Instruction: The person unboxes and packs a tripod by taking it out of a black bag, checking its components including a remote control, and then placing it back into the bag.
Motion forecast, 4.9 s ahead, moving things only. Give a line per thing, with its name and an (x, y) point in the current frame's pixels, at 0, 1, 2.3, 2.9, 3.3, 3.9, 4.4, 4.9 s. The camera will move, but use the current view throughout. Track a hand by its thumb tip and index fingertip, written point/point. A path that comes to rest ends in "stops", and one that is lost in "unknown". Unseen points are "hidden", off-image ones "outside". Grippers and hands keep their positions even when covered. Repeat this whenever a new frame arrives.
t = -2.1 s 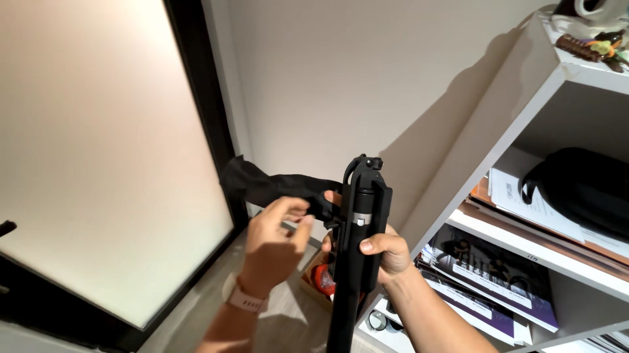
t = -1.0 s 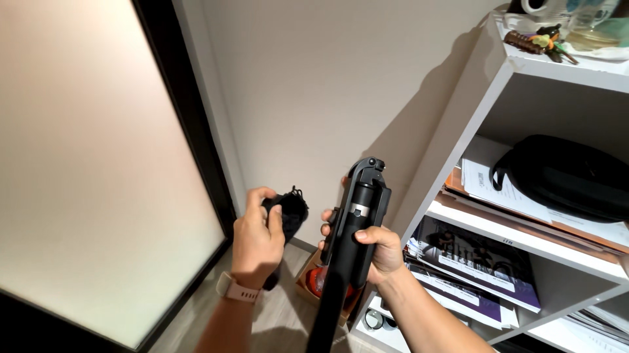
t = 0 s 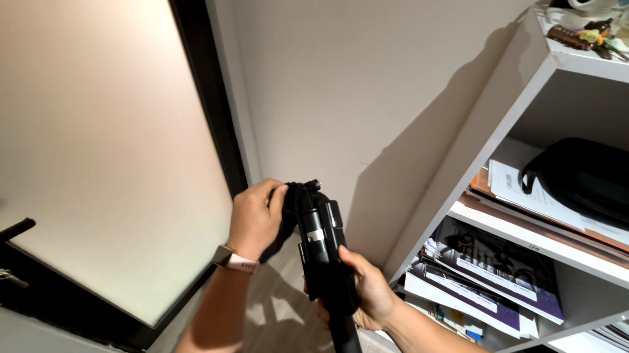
black folded tripod: (330, 277) (318, 283) (354, 234) (349, 225) (323, 209) (297, 213) (315, 295) (318, 297)
black drawstring bag: (283, 224) (216, 222) (265, 237) (232, 225) (219, 225) (216, 140) (281, 193) (288, 192)
left hand: (285, 186)/(283, 188) (296, 203)/(292, 202) (259, 189)/(257, 193) (278, 200)/(275, 202) (273, 200)/(269, 203) (254, 186)/(246, 192) (304, 231)/(312, 228) (307, 235)/(326, 232)
right hand: (344, 246)/(307, 279) (317, 256)/(306, 267) (336, 243)/(345, 207) (317, 242)/(313, 205) (298, 225)/(304, 205) (277, 222)/(285, 185) (300, 312)/(327, 233) (326, 282)/(337, 246)

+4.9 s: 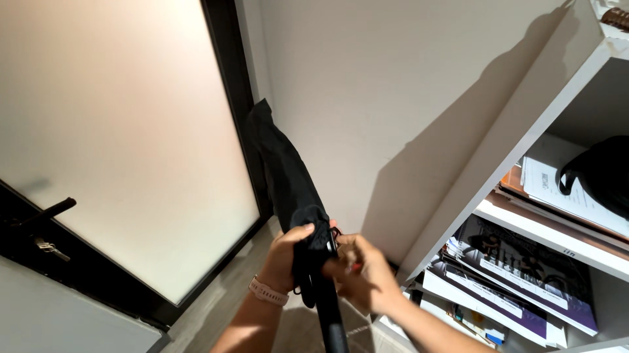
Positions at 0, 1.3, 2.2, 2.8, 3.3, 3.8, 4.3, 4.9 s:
black folded tripod: (322, 289) (309, 278) (316, 280) (321, 279) (327, 285) (325, 287) (332, 316) (344, 259)
black drawstring bag: (292, 184) (275, 169) (295, 160) (308, 157) (308, 161) (307, 156) (314, 202) (297, 125)
left hand: (311, 228)/(330, 225) (273, 209)/(312, 206) (296, 218)/(326, 226) (322, 238)/(315, 222) (327, 242)/(325, 228) (323, 243)/(323, 235) (323, 268)/(332, 273) (315, 209)/(322, 198)
right hand: (330, 275)/(341, 239) (326, 206)/(318, 198) (329, 215)/(330, 214) (328, 222)/(331, 218) (326, 226)/(327, 224) (337, 239)/(337, 234) (345, 279)/(345, 277) (341, 290)/(338, 273)

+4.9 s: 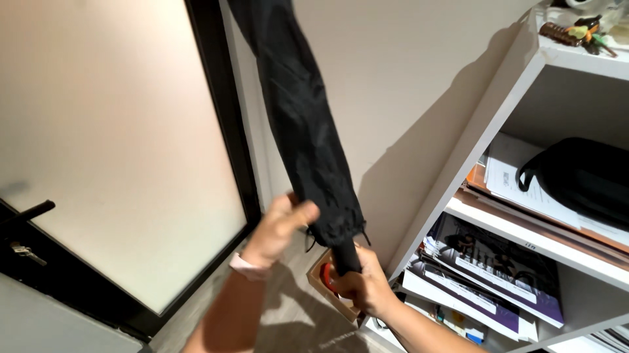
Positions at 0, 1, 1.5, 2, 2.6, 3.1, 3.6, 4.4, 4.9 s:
black drawstring bag: (303, 123) (300, 155) (270, 146) (265, 130) (263, 168) (296, 236) (312, 250) (325, 280) (284, 231)
left hand: (317, 204)/(324, 194) (317, 177)/(320, 172) (297, 170)/(294, 151) (298, 167)/(295, 148) (273, 164)/(282, 159) (275, 224)/(301, 224) (277, 267)/(328, 257) (328, 234)/(312, 231) (271, 183)/(264, 161)
right hand: (340, 285)/(338, 269) (336, 252)/(341, 244) (364, 235)/(410, 182) (316, 238)/(319, 238) (381, 302)/(378, 310) (394, 285)/(382, 286) (345, 170)/(361, 206) (320, 168)/(352, 207) (282, 112)/(306, 151)

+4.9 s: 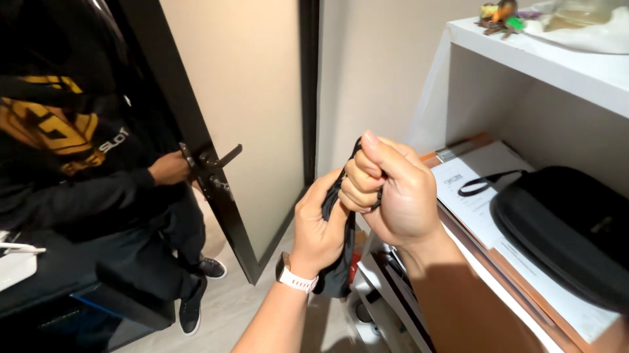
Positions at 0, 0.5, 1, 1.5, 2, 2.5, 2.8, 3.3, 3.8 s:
black drawstring bag: (339, 240) (351, 170) (419, 133) (439, 89) (406, 68) (403, 34) (396, 31) (393, 38) (387, 61)
left hand: (344, 193)/(345, 172) (361, 143)/(368, 137) (436, 110)/(442, 110) (463, 76)/(469, 81) (422, 65)/(426, 77) (407, 50)/(421, 10) (397, 48)/(411, 9) (397, 55)/(412, 15) (414, 57)/(441, 38)
right hand: (374, 133)/(385, 175) (396, 89)/(393, 117) (479, 68)/(475, 95) (524, 28)/(510, 57) (453, 49)/(447, 56) (389, 91)/(345, 35) (382, 87)/(337, 29) (380, 79)/(336, 20) (393, 84)/(368, 31)

